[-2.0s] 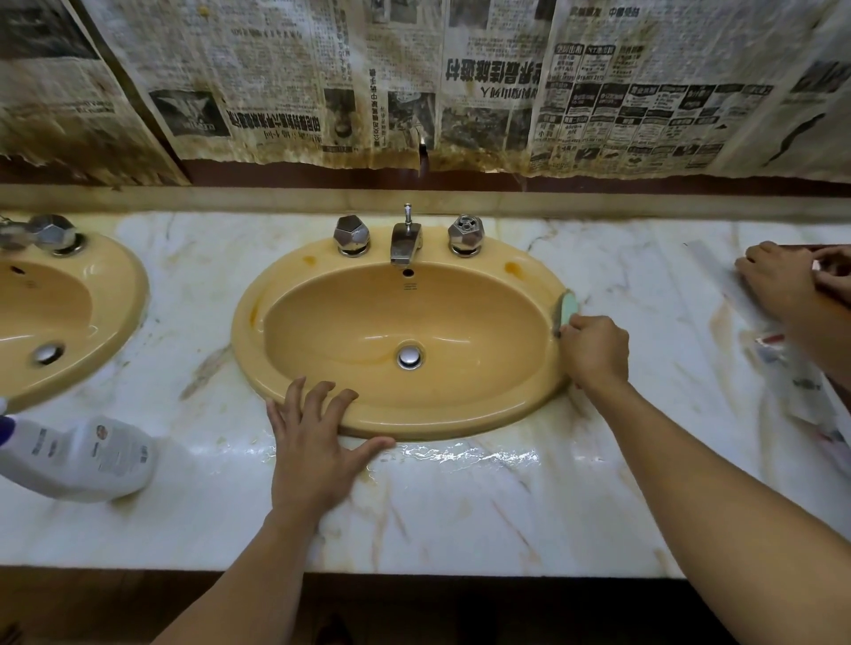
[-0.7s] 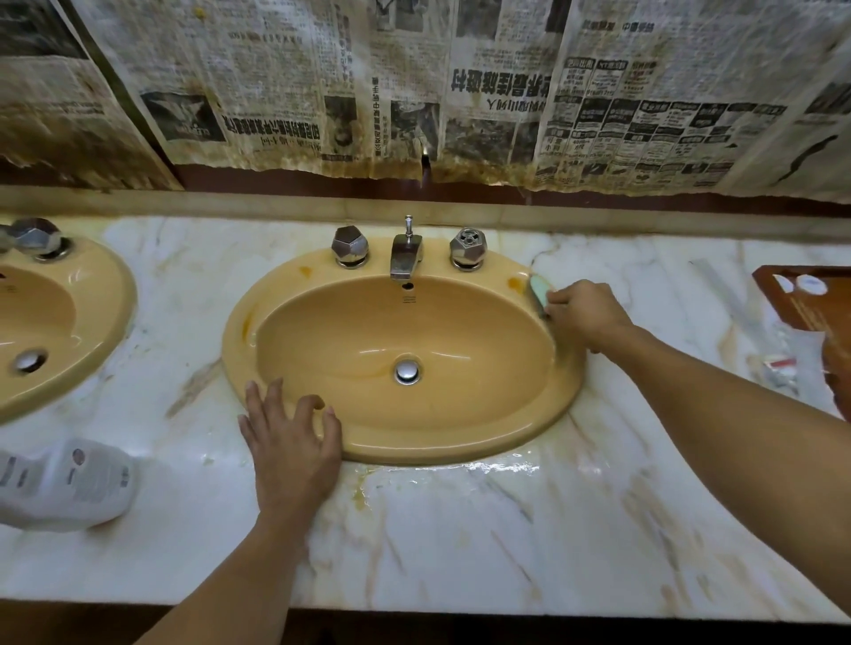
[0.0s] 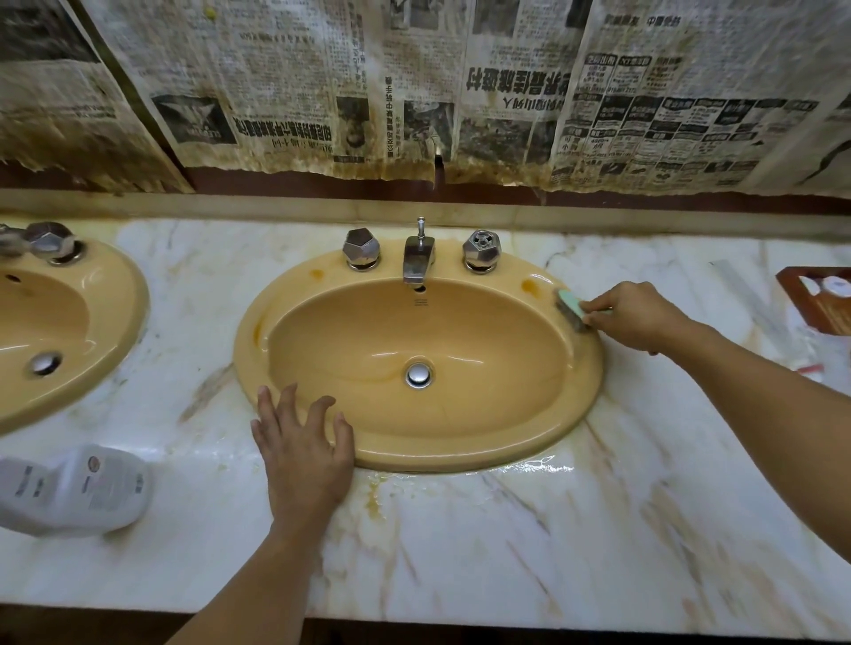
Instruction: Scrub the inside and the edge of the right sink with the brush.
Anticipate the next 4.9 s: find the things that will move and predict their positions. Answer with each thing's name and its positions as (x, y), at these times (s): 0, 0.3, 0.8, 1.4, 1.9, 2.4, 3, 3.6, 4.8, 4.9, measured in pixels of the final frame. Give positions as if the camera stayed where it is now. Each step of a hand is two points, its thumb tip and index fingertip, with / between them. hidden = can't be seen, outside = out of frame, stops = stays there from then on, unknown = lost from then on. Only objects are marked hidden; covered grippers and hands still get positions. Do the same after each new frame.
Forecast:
light green scrub brush: (576, 307) (554, 305) (546, 288) (535, 277) (523, 284) (522, 285) (598, 312) (530, 272) (462, 254) (462, 262)
right hand: (589, 314)/(582, 304) (568, 313)/(559, 303) (557, 295)/(551, 284) (544, 286)/(539, 276) (536, 292)/(530, 280) (535, 292)/(530, 280) (615, 318)/(605, 313) (540, 277)/(537, 267) (482, 258)/(472, 252) (480, 266)/(470, 260)

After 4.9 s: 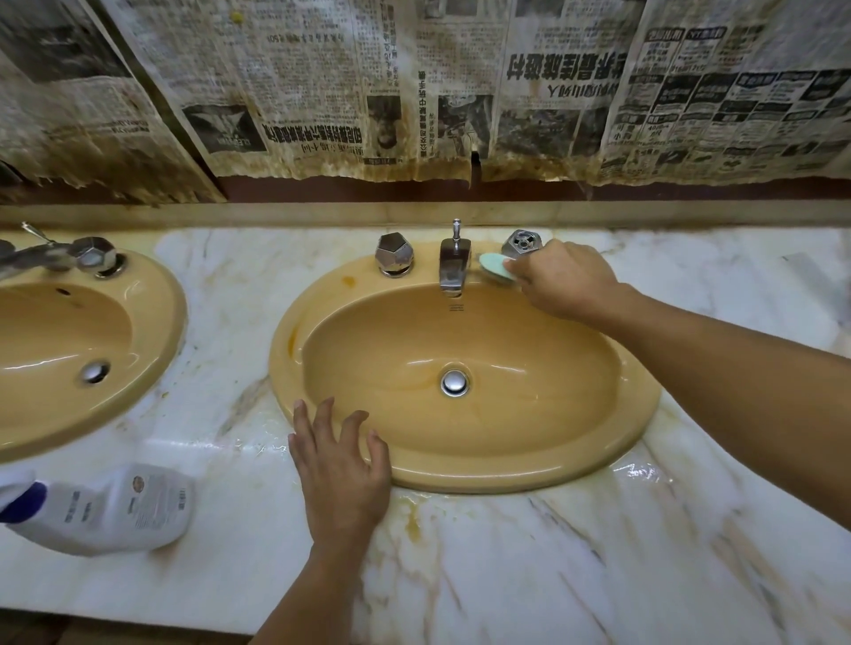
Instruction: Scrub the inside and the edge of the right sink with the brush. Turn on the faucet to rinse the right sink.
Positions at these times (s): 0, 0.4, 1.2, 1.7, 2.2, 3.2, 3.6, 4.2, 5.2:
light green scrub brush: (503, 267) (495, 269) (488, 255) (487, 256) (573, 275) (565, 317) (496, 427) (239, 455) (216, 452)
left hand: (365, 437)/(362, 421) (364, 435)/(361, 421) (366, 435)/(363, 420) (365, 435)/(362, 421) (365, 436)/(363, 420) (361, 437)/(361, 420) (352, 436)/(357, 418) (198, 585)/(199, 541) (335, 416)/(349, 407)
right hand: (523, 272)/(511, 264) (515, 279)/(508, 279) (484, 272)/(492, 255) (484, 274)/(494, 257) (585, 286)/(578, 278) (576, 331)/(571, 316) (502, 475)/(502, 427) (257, 498)/(241, 466) (508, 297)/(518, 274)

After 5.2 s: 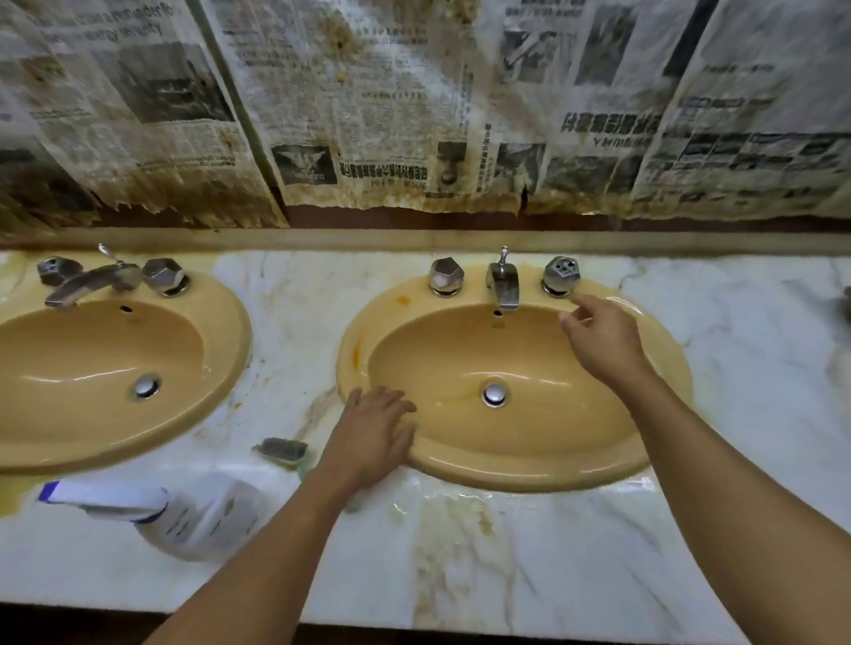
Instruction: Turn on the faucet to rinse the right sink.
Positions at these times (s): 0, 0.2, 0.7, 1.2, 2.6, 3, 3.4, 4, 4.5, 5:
left hand: (411, 422)/(413, 415) (419, 409)/(416, 413) (414, 413)/(412, 419) (413, 413)/(411, 421) (417, 409)/(421, 414) (438, 413)/(462, 399) (452, 425)/(471, 411) (452, 412)/(471, 390) (471, 427)/(475, 411) (447, 384)/(465, 349)
right hand: (565, 315)/(569, 295) (571, 276)/(591, 261) (540, 283)/(557, 280) (551, 287)/(555, 274) (516, 332)/(502, 329) (512, 335)/(502, 337) (518, 347)/(498, 355) (518, 347)/(496, 356) (522, 345)/(498, 355) (524, 315)/(499, 320)

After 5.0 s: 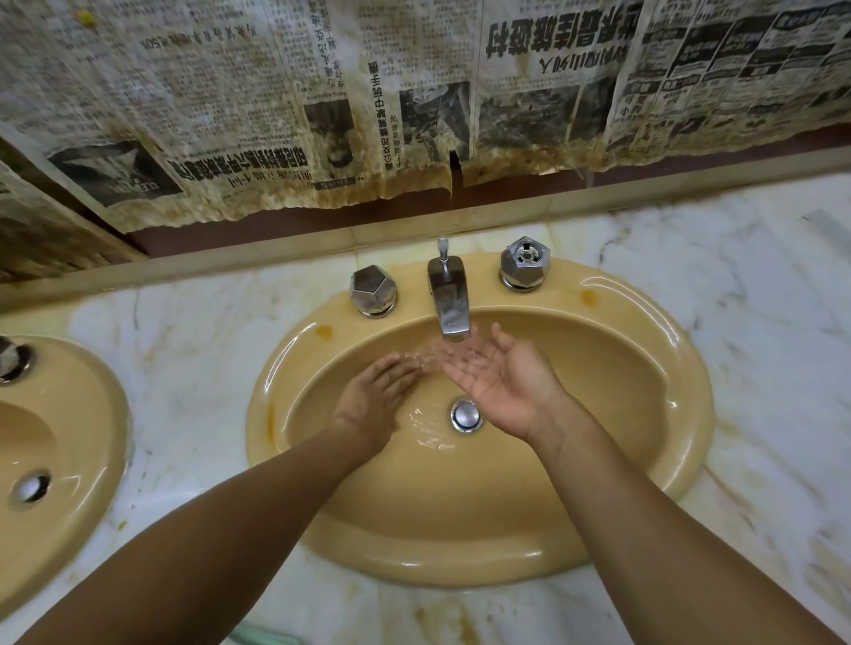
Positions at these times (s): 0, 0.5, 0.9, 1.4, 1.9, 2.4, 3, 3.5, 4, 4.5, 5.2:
left hand: (405, 420)/(421, 372) (405, 378)/(438, 346) (369, 439)/(401, 404) (371, 427)/(395, 392) (344, 445)/(367, 407) (330, 482)/(341, 460) (359, 494)/(363, 470) (344, 496)/(352, 496) (369, 509)/(373, 520) (383, 507)/(379, 519) (420, 505)/(429, 532)
right hand: (484, 328)/(452, 341) (496, 363)/(457, 380) (508, 364)/(466, 380) (490, 355)/(457, 367) (452, 353)/(427, 359) (492, 355)/(460, 364) (451, 388)/(429, 412) (470, 338)/(446, 346) (512, 369)/(483, 385) (460, 360)/(428, 380) (567, 403)/(546, 426)

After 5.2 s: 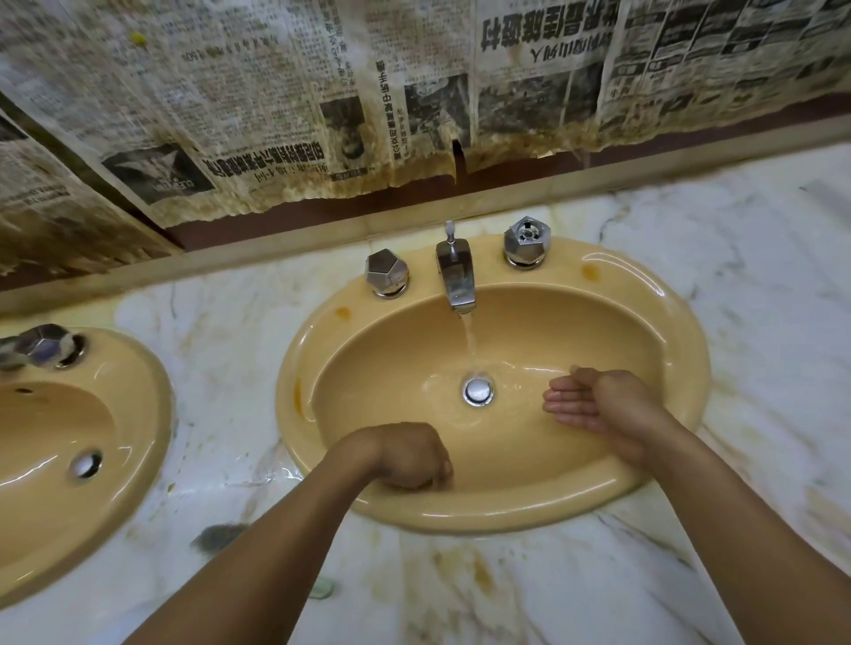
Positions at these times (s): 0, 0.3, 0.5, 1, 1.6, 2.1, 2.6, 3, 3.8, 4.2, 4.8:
left hand: (434, 464)/(444, 488) (436, 320)/(461, 328) (456, 313)/(478, 313) (418, 402)/(430, 429) (359, 405)/(385, 410) (394, 401)/(415, 411) (456, 320)/(481, 318) (509, 338)/(541, 355) (431, 341)/(460, 350) (537, 326)/(571, 341) (444, 330)/(471, 337)
right hand: (569, 370)/(551, 392) (586, 360)/(558, 378) (590, 359)/(561, 377) (474, 463)/(478, 468) (459, 478)/(460, 479) (528, 464)/(526, 456) (495, 464)/(500, 480) (569, 407)/(553, 377) (531, 463)/(544, 445) (562, 441)/(563, 421) (575, 410)/(583, 372)

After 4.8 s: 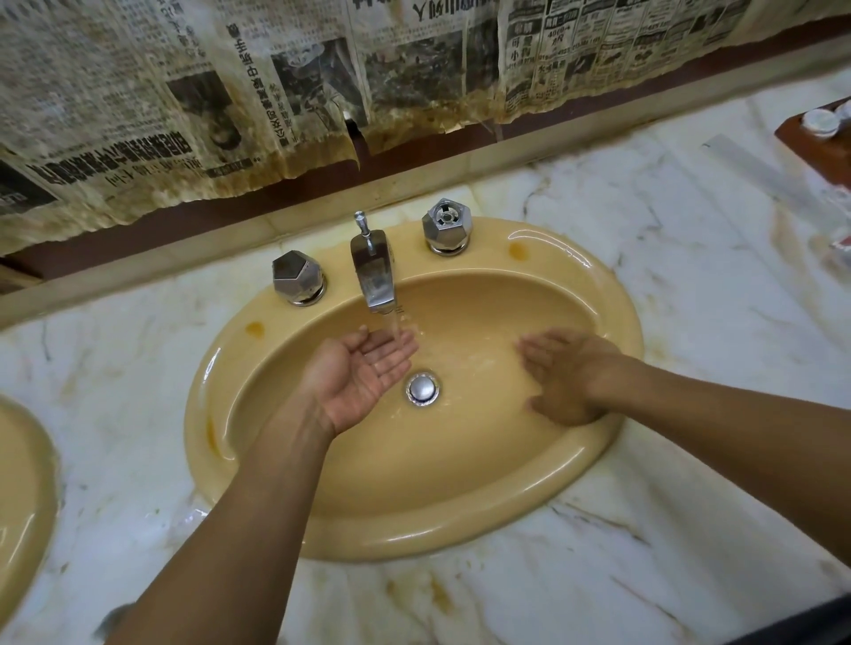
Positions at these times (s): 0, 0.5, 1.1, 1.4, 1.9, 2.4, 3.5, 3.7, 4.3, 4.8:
left hand: (372, 333)/(403, 336) (373, 345)/(402, 345) (389, 323)/(420, 319) (402, 333)/(439, 335) (381, 321)/(417, 319) (384, 300)/(430, 303) (268, 367)/(257, 331) (262, 377)/(255, 330) (335, 249)/(355, 241) (340, 250)/(382, 246)
right hand: (520, 397)/(525, 355) (511, 444)/(524, 433) (538, 388)/(525, 356) (483, 356)/(449, 323) (464, 365)/(433, 342) (477, 378)/(446, 340) (406, 310)/(386, 325) (396, 315)/(383, 319) (422, 265)/(393, 280) (425, 300)/(392, 312)

